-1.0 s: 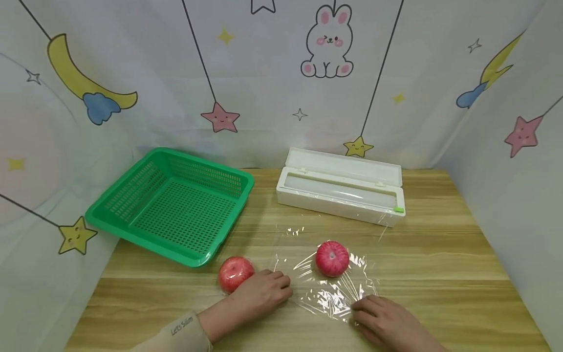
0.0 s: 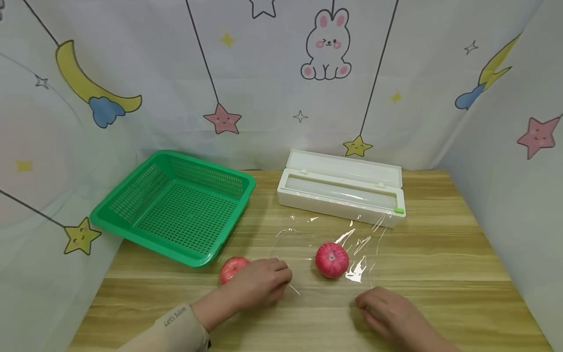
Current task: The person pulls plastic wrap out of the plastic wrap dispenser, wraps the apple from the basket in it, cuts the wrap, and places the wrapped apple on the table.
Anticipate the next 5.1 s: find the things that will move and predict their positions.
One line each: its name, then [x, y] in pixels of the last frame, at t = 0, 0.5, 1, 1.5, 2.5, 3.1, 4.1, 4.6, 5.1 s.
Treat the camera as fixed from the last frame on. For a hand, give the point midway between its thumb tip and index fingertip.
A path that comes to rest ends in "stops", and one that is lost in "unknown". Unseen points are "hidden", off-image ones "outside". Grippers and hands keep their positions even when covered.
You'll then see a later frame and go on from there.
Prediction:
clear plastic wrap sheet: [331, 257] [331, 254] [331, 251] [332, 249] [331, 246] [331, 249] [334, 249] [335, 248] [335, 242]
left hand: [279, 282] [282, 269] [285, 255] [288, 245] [288, 235] [292, 230] [325, 263] [326, 259] [327, 252]
right hand: [352, 307] [351, 291] [355, 270] [356, 261] [355, 260] [356, 262] [361, 260] [365, 247] [335, 255]

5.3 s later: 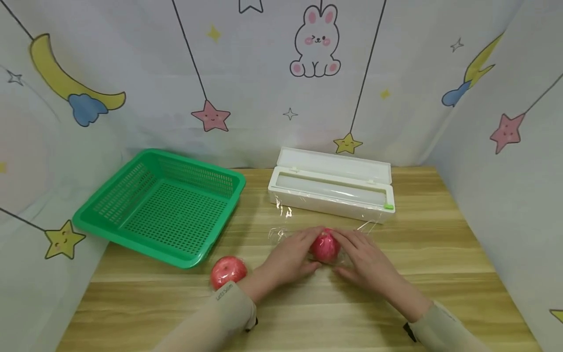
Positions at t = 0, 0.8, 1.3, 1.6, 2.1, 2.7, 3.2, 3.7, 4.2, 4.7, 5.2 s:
pinkish-red apple: [325, 246] [325, 239] [325, 232] [325, 228] stops
clear plastic wrap sheet: [325, 238] [325, 231] [325, 228] [325, 225] stops
left hand: [317, 244] [316, 240] [317, 230] [318, 224] [319, 218] stops
right hand: [327, 248] [327, 240] [326, 231] [326, 227] [327, 223] stops

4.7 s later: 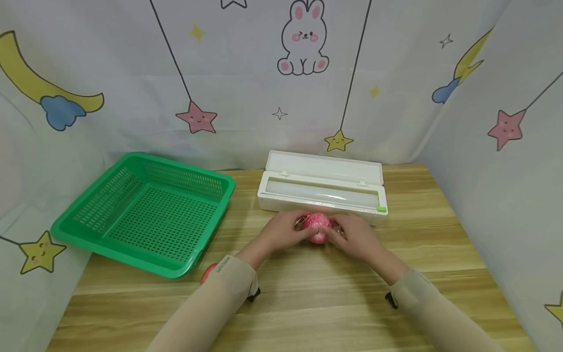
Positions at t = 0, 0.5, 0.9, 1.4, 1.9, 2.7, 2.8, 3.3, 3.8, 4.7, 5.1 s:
pinkish-red apple: [318, 228] [318, 225] [318, 225] [319, 224] [320, 227] [323, 229] [323, 229] [322, 230] [321, 232] [323, 235] [326, 236]
clear plastic wrap sheet: [318, 226] [319, 223] [320, 221] [320, 220] [324, 223] [328, 226] [328, 226] [326, 224] [325, 225] [330, 230] [338, 232]
left hand: [311, 221] [311, 217] [309, 219] [311, 218] [314, 220] [316, 226] [316, 227] [316, 229] [315, 232] [317, 233] [324, 226]
right hand: [320, 224] [322, 222] [323, 222] [323, 222] [334, 221] [328, 229] [326, 230] [325, 229] [324, 232] [354, 221] [368, 211]

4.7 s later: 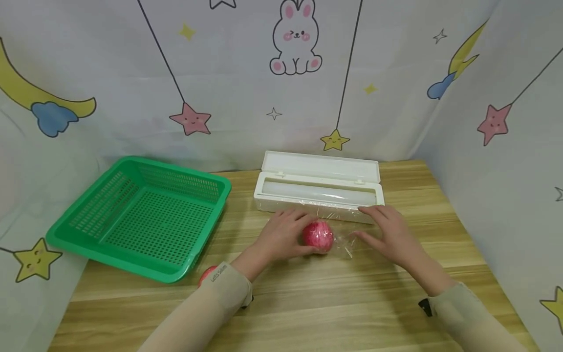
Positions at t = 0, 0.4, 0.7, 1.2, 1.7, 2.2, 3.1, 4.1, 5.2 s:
clear plastic wrap sheet: [323, 233] [333, 236] [337, 245] stops
green slide cutter of the wrap dispenser: [379, 207] [379, 207] [379, 207] [379, 207] [379, 207] [379, 207] [378, 204] [360, 203] [324, 198]
left hand: [314, 233] [321, 227] [332, 217] [354, 205] [366, 206] [370, 205] [369, 201] [352, 199] [315, 197]
right hand: [351, 220] [364, 211] [371, 209] [365, 206] stops

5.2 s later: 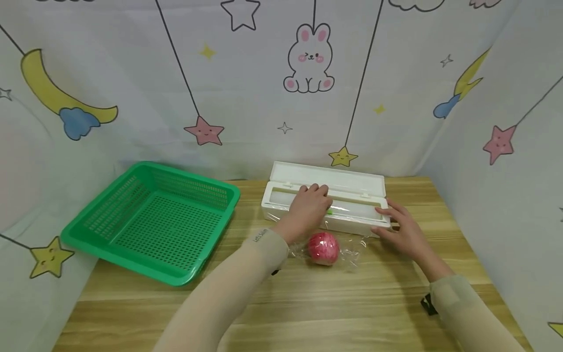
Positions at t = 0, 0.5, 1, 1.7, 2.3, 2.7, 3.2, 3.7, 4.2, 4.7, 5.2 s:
pinkish-red apple: [323, 248] [323, 248] [323, 248] [323, 248] [323, 248] [323, 248] [330, 255] [330, 257] [329, 256] [328, 253] [325, 254]
clear plastic wrap sheet: [325, 245] [325, 245] [325, 245] [325, 245] [325, 245] [325, 245] [335, 262] [335, 266] [332, 263] [329, 258] [325, 259]
green slide cutter of the wrap dispenser: [330, 211] [307, 208] [289, 205] [273, 204] [270, 203] stops
left hand: [321, 209] [297, 206] [281, 203] [264, 200] [277, 212] [309, 242] [320, 252] [321, 249] [319, 250] [318, 245] [319, 245]
right hand: [369, 218] [369, 218] [369, 219] [369, 219] [369, 219] [370, 220] [370, 223] [378, 218] [332, 252] [327, 249] [326, 248]

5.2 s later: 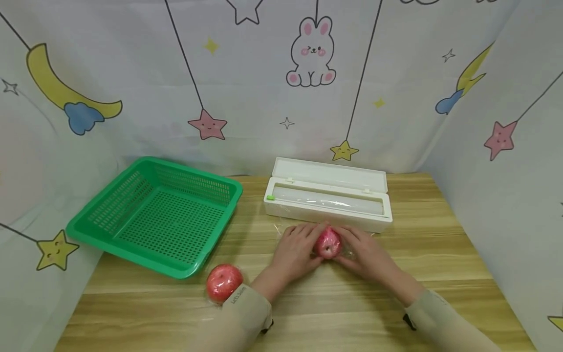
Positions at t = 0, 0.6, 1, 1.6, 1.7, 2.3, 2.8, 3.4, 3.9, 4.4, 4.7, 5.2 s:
pinkish-red apple: [327, 243] [329, 250] [330, 251] [332, 251] [331, 251] [327, 251] [320, 244] [324, 254] [326, 255] [326, 254] [325, 257] [322, 257]
clear plastic wrap sheet: [327, 243] [329, 250] [332, 251] [334, 251] [334, 251] [334, 252] [331, 247] [324, 257] stops
left hand: [320, 239] [322, 247] [324, 251] [324, 250] [325, 250] [322, 247] [319, 242] [324, 249] [322, 248] [323, 251] [319, 257] [316, 256]
right hand: [327, 241] [327, 249] [326, 248] [325, 247] [326, 246] [327, 245] [330, 241] [323, 252] [327, 253] [326, 253] [324, 256] [322, 257]

